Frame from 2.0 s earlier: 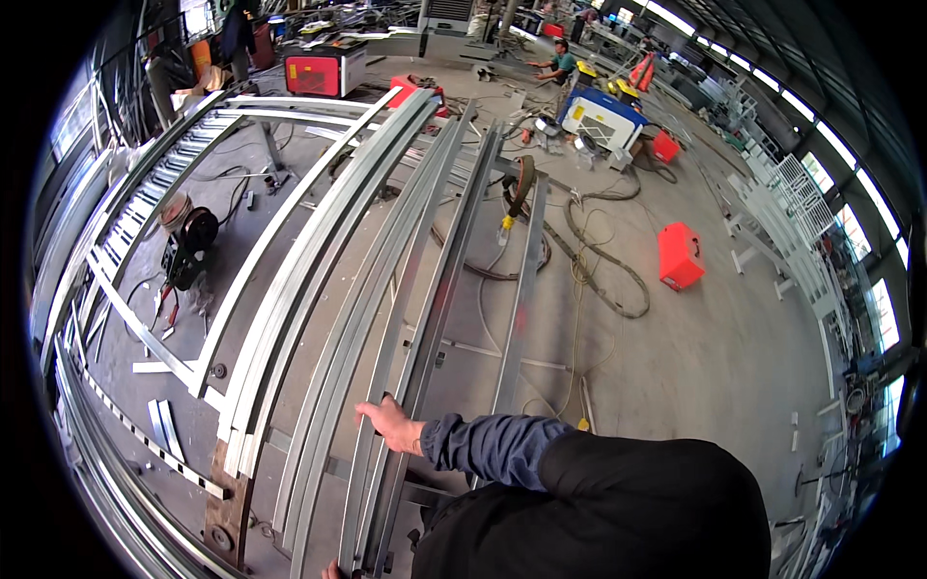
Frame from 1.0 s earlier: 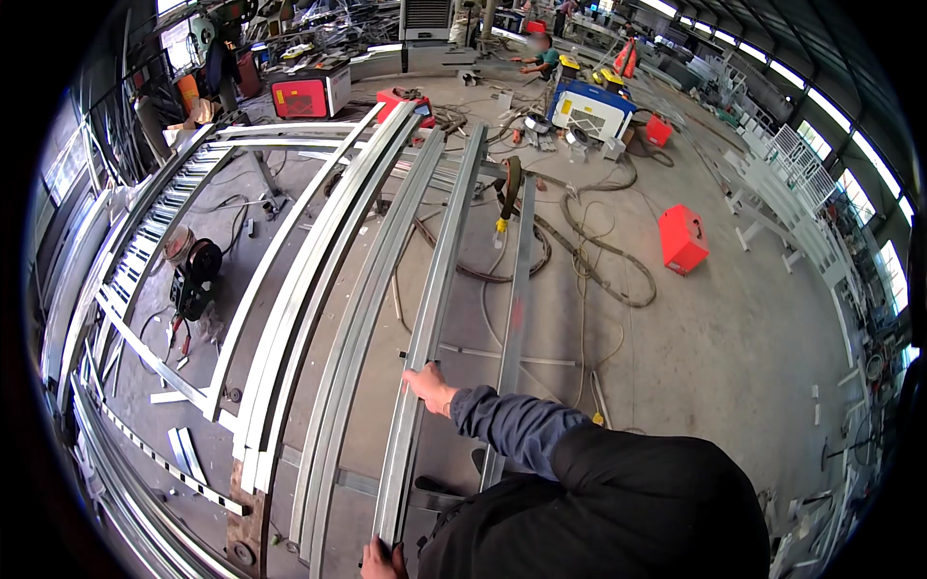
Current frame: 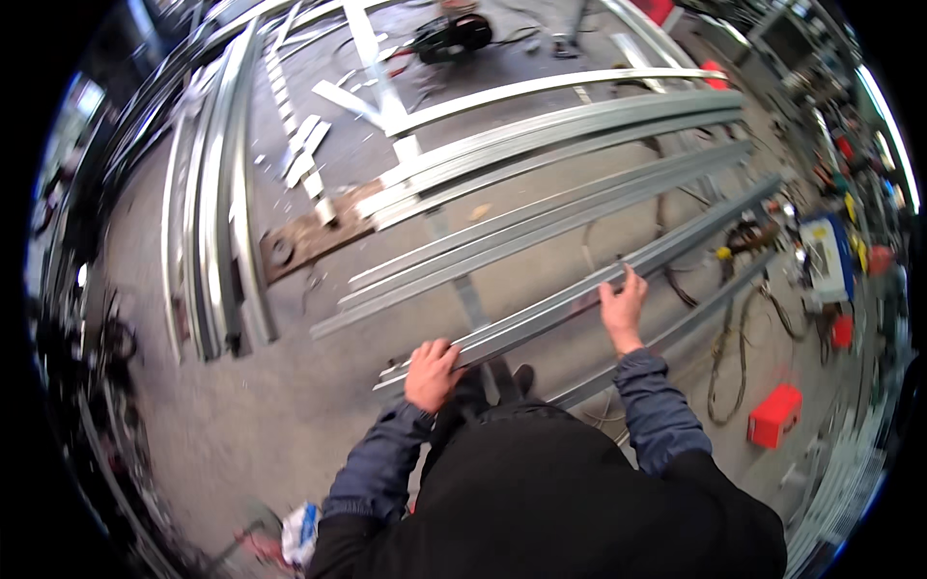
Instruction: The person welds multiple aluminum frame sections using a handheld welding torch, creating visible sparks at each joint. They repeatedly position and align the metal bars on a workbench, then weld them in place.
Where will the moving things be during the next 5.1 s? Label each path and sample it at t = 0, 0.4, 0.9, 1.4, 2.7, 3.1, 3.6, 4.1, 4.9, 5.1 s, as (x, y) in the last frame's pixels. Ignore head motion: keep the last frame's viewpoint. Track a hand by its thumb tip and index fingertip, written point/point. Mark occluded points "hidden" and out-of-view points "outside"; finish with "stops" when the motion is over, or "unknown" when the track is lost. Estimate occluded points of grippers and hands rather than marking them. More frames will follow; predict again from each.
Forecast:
bundle of long silver metal bars: (594, 289) (576, 295) (571, 300) (573, 298) (552, 307) (552, 308) (559, 302) (561, 299) (534, 315) (525, 318)
left hand: (465, 371)/(460, 348) (470, 366)/(463, 339) (473, 367)/(467, 339) (480, 363)/(471, 335) (471, 352)/(474, 322) (469, 358)/(474, 322) (477, 367)/(469, 326) (473, 364)/(469, 324) (473, 353)/(470, 325) (474, 356)/(463, 332)
right hand: (601, 286)/(626, 266) (537, 335)/(532, 308) (540, 334)/(531, 310) (543, 329)/(530, 306) (540, 323)/(529, 298) (530, 326)/(519, 306) (530, 327)/(525, 305) stops

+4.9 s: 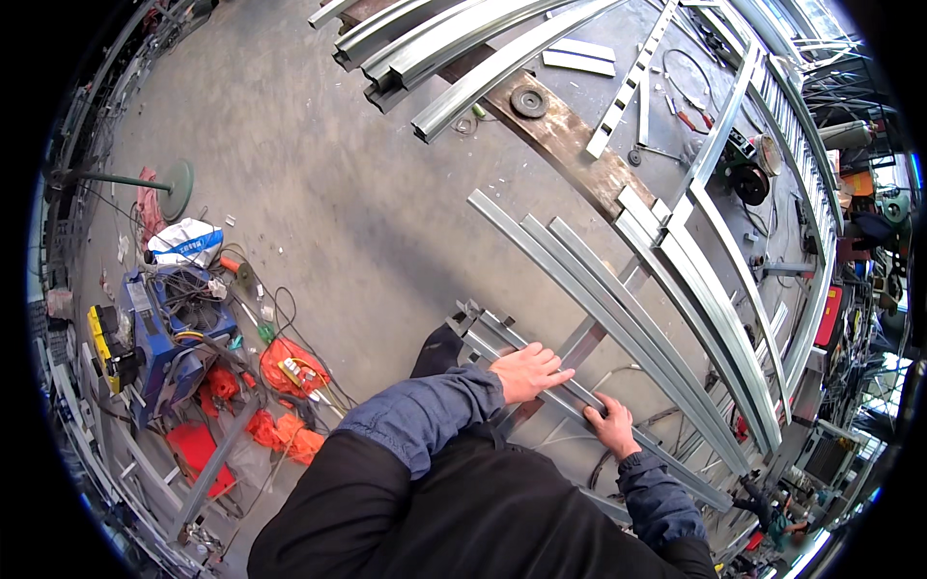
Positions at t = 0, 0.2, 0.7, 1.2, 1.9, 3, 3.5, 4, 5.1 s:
bundle of long silver metal bars: (601, 415) (595, 417) (596, 421) (597, 427) (605, 436) (598, 432) (599, 421) (642, 425) (697, 458)
left hand: (544, 383)/(572, 368) (543, 386)/(563, 365) (537, 392)/(560, 367) (535, 394)/(557, 367) (534, 396)/(560, 365) (560, 394)/(545, 369) (552, 384)/(536, 359) (539, 366)/(520, 335) (626, 515)/(644, 508)
right hand: (585, 411)/(595, 396) (585, 412)/(595, 397) (585, 408)/(594, 398) (583, 407)/(592, 397) (583, 417)/(599, 398) (631, 444)/(608, 439) (615, 431)/(589, 429) (593, 435)/(576, 427) (499, 552)/(495, 548)

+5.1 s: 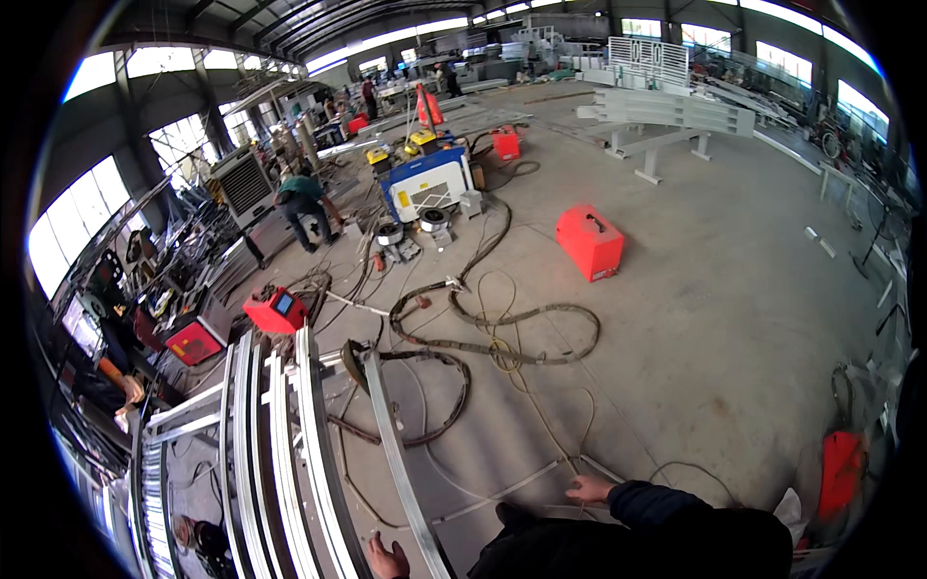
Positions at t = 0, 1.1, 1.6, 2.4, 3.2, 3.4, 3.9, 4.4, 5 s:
bundle of long silver metal bars: (322, 463) (313, 409) (313, 409) (326, 419) (314, 397) (312, 386) (333, 420) (332, 413) (326, 410)
small dark-handled hammer: hidden hidden hidden hidden (276, 325) (276, 325) (282, 355) (285, 347) (291, 343)
left hand: (401, 536)/(379, 527) (338, 468)/(330, 476) (342, 451)/(334, 463) (339, 429)/(317, 441) stops
right hand: (579, 488)/(584, 479) (468, 295)/(475, 297) (378, 315)/(382, 317) (307, 346)/(316, 350) (302, 331)/(313, 336) (297, 315)/(300, 317) (292, 365)/(291, 369) (304, 352)/(298, 360) (314, 346)/(314, 351)

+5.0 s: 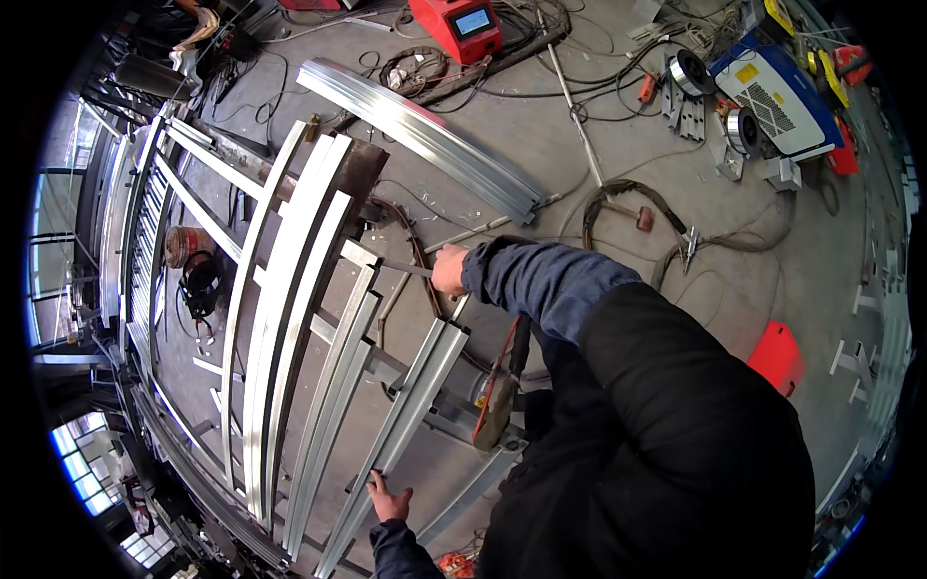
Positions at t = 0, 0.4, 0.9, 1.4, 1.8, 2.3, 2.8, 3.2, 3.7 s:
small dark-handled hammer: (411, 269) (415, 270) (511, 255) (528, 413) (474, 444) (496, 352) (485, 359) (505, 305) (489, 291)
left hand: (411, 492)/(371, 469) (412, 490)/(370, 468) (413, 486)/(369, 465) (464, 458)/(429, 432) (505, 420)/(505, 408) (470, 390)/(441, 367) (462, 399)/(437, 366) stops
right hand: (455, 288)/(449, 288) (459, 291)/(462, 279) (522, 261)/(530, 254) (527, 420)/(529, 399) (512, 452)/(480, 400) (532, 373)/(512, 342) (532, 373)/(500, 354) (516, 322)/(511, 301) (487, 305)/(492, 291)

